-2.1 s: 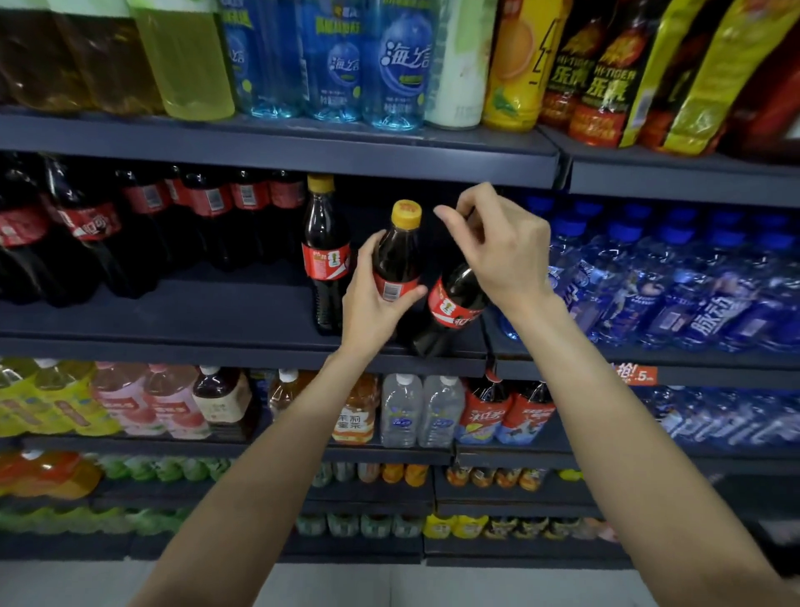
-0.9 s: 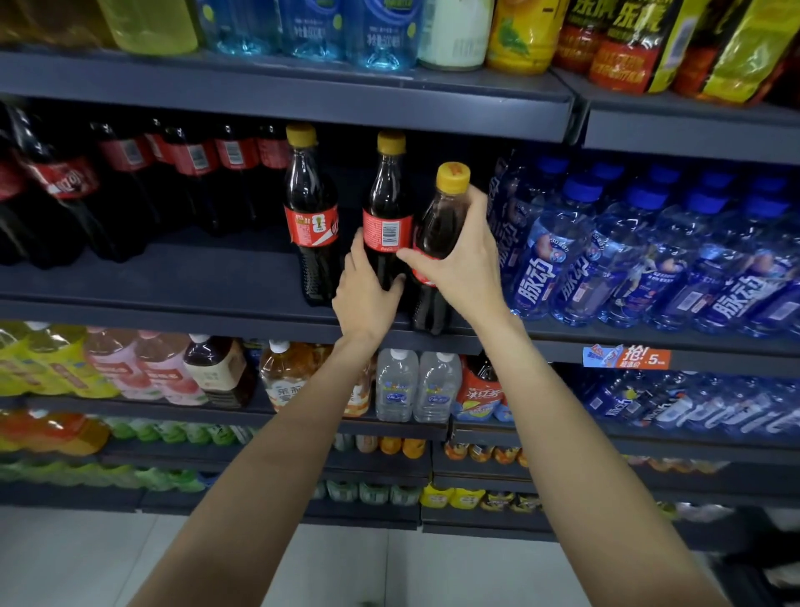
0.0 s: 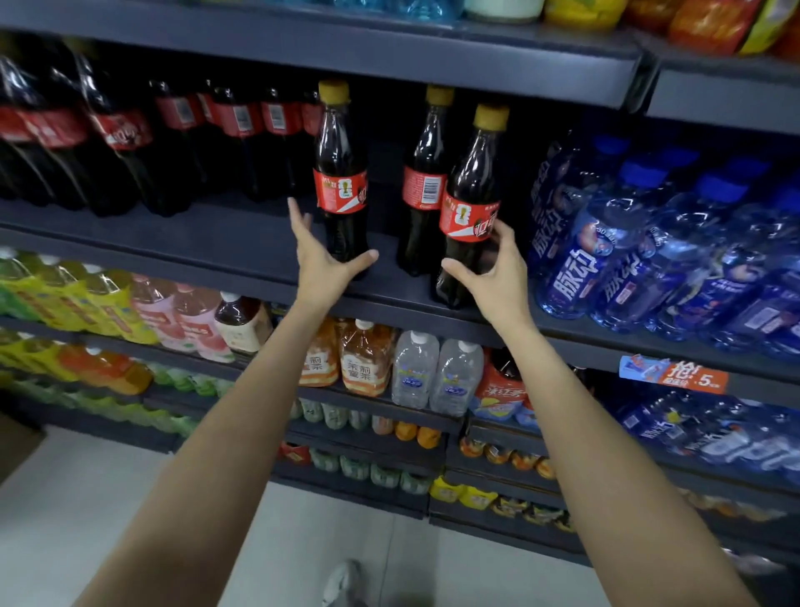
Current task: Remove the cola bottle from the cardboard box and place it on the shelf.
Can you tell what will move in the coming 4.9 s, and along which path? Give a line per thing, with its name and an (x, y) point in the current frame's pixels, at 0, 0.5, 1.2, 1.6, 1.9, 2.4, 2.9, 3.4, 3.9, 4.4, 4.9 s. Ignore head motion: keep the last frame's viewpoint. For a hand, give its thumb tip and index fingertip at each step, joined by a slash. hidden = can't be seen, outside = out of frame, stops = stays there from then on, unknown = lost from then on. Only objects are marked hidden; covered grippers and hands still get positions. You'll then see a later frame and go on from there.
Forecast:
cola bottle with yellow cap: (341, 188) (366, 193) (355, 160) (359, 155) (360, 140) (355, 133) (351, 139) stops
cola bottle with yellow cap: (425, 185) (425, 185) (354, 127) (368, 115) (375, 108) (385, 129) stops
cola bottle with yellow cap: (469, 213) (423, 201) (406, 161) (407, 156) (408, 141) (418, 139) (414, 144) stops
left hand: (379, 252)/(300, 203) (389, 245)/(361, 189) (367, 224)/(328, 153) (368, 217)/(334, 152) (375, 203)/(338, 137) (373, 189)/(326, 133) (361, 187)/(333, 160) (536, 463)/(538, 451) outside unknown
right hand: (443, 259)/(486, 219) (393, 255)/(431, 210) (376, 205)/(418, 175) (376, 214)/(420, 171) (379, 196)/(429, 163) (399, 194)/(442, 157) (401, 201)/(427, 161) (577, 490)/(569, 478) outside unknown

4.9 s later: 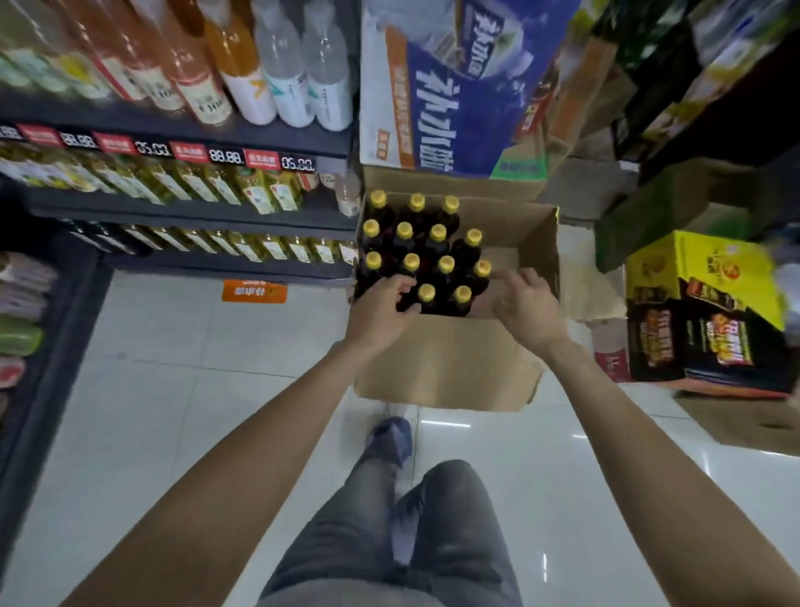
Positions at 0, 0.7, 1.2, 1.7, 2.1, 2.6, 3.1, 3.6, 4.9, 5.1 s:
cola bottle with yellow cap: (442, 277) (442, 277) (461, 263) (451, 222) (186, 509) hidden hidden hidden hidden hidden
cola bottle with yellow cap: (468, 250) (468, 250) (496, 235) (521, 171) (214, 369) hidden hidden hidden hidden hidden
cola bottle with yellow cap: (476, 279) (502, 273) (519, 269) (576, 194) (319, 333) outside hidden hidden hidden hidden
left hand: (419, 303)/(413, 281) (450, 276)/(443, 256) (472, 261)/(461, 241) (440, 160)/(412, 176) (59, 499)/(69, 484) unknown
right hand: (501, 306)/(498, 277) (474, 259)/(468, 230) (503, 243)/(515, 222) (519, 148)/(533, 96) (179, 335)/(145, 274) unknown

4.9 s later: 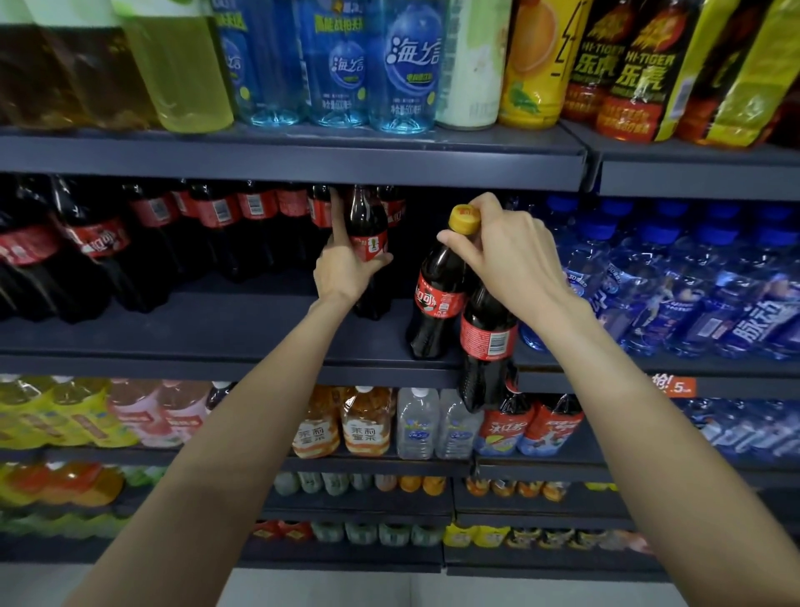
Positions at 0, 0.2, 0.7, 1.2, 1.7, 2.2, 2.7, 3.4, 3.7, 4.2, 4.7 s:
cola bottle with yellow cap: (441, 290) (443, 290) (426, 301) (305, 268) (314, 252) (316, 252) (316, 252) (322, 247) (325, 244) (335, 255) (335, 255)
cola bottle with yellow cap: (489, 335) (489, 335) (483, 343) (463, 322) (438, 311) (434, 297) (432, 256) (424, 235) (424, 235) (436, 244) (436, 244)
left hand: (391, 253)/(331, 198) (393, 250)/(325, 211) (443, 332)/(411, 258) (336, 286)/(281, 238) (332, 283)/(270, 249) (458, 325)/(424, 273) (345, 289)/(313, 262) (345, 288)/(300, 255) (345, 291)/(298, 256) (479, 428)/(482, 412) outside
right hand: (438, 227)/(473, 199) (440, 226)/(477, 197) (425, 253)/(454, 226) (468, 178)/(484, 238) (433, 185)/(448, 238) (457, 301)/(472, 251) (409, 292)/(452, 253) (410, 265)/(450, 238) (413, 280)/(453, 246) (549, 474)/(542, 435) outside

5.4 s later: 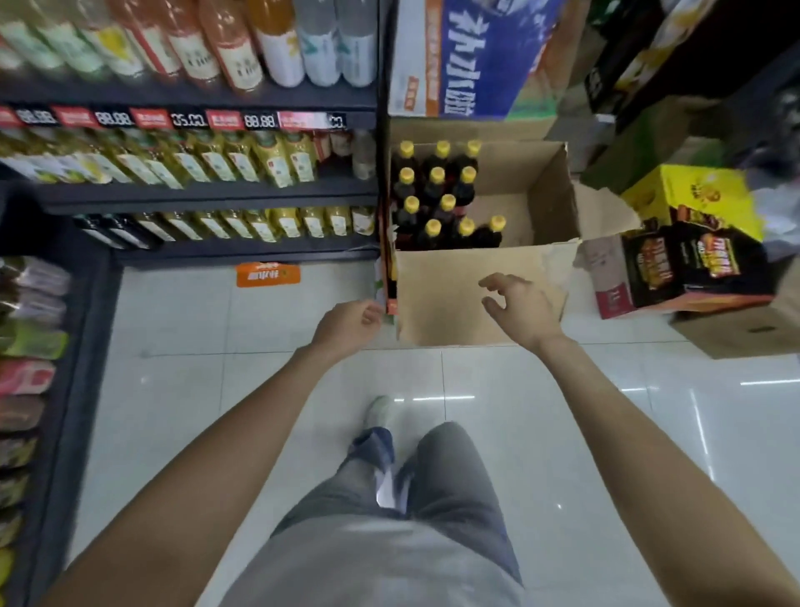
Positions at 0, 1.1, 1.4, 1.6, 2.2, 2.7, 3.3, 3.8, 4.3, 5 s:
cola bottle with yellow cap: (460, 238) (490, 204) (572, 89) (648, 15) outside hidden hidden hidden hidden hidden
cola bottle with yellow cap: (490, 235) (511, 195) (577, 95) (567, 89) outside hidden hidden hidden hidden hidden
left hand: (379, 318)/(384, 312) (480, 228)/(470, 212) (511, 124)/(486, 121) (502, 74)/(477, 78) outside unknown
right hand: (487, 299)/(481, 283) (498, 212)/(497, 190) (552, 95)/(548, 77) (540, 56)/(510, 58) outside unknown

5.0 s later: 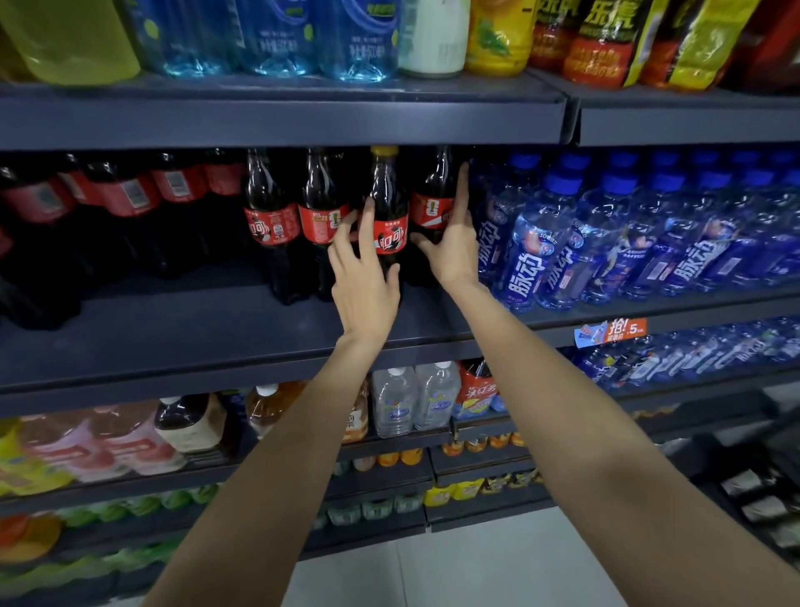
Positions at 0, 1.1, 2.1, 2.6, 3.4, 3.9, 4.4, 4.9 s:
cola bottle with yellow cap: outside outside outside outside hidden hidden hidden (617, 597)
left hand: (395, 267)/(365, 203) outside outside outside unknown
right hand: (415, 238)/(466, 169) outside unknown

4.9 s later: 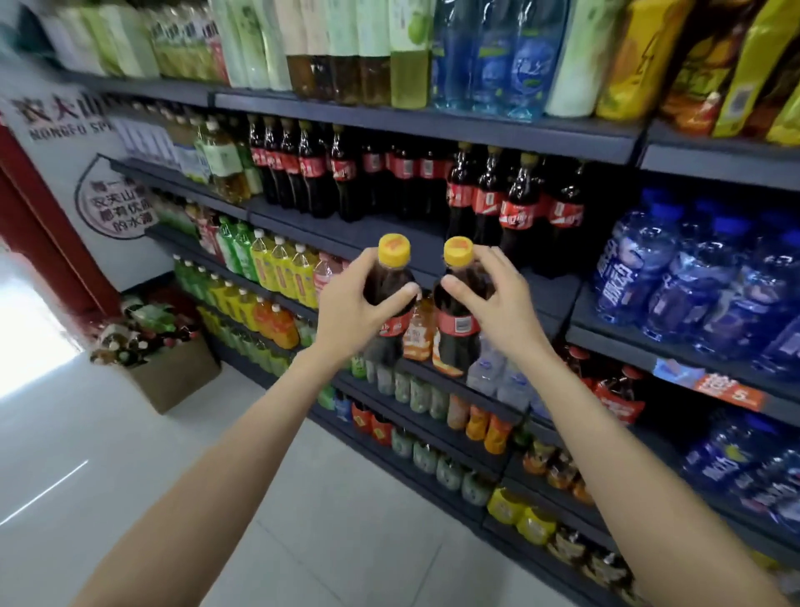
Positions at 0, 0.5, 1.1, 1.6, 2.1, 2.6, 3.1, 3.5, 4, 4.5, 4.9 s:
cola bottle with yellow cap: (389, 304) (344, 191) (347, 173) (358, 177) (368, 171) (354, 163) hidden hidden hidden hidden hidden
cola bottle with yellow cap: (459, 313) (382, 198) (374, 182) (386, 185) (416, 175) (387, 162) hidden hidden hidden hidden hidden
left hand: (414, 280)/(396, 269) (360, 183)/(354, 175) (367, 150)/(365, 156) (371, 206)/(358, 160) (379, 197)/(365, 161) (359, 198)/(366, 188) (447, 427)/(457, 431) outside outside unknown
right hand: (444, 276)/(446, 256) (381, 186)/(386, 174) (376, 157)/(397, 154) (380, 212)/(411, 193) (413, 200)/(444, 183) (394, 213)/(405, 200) (472, 475)/(489, 471) outside unknown

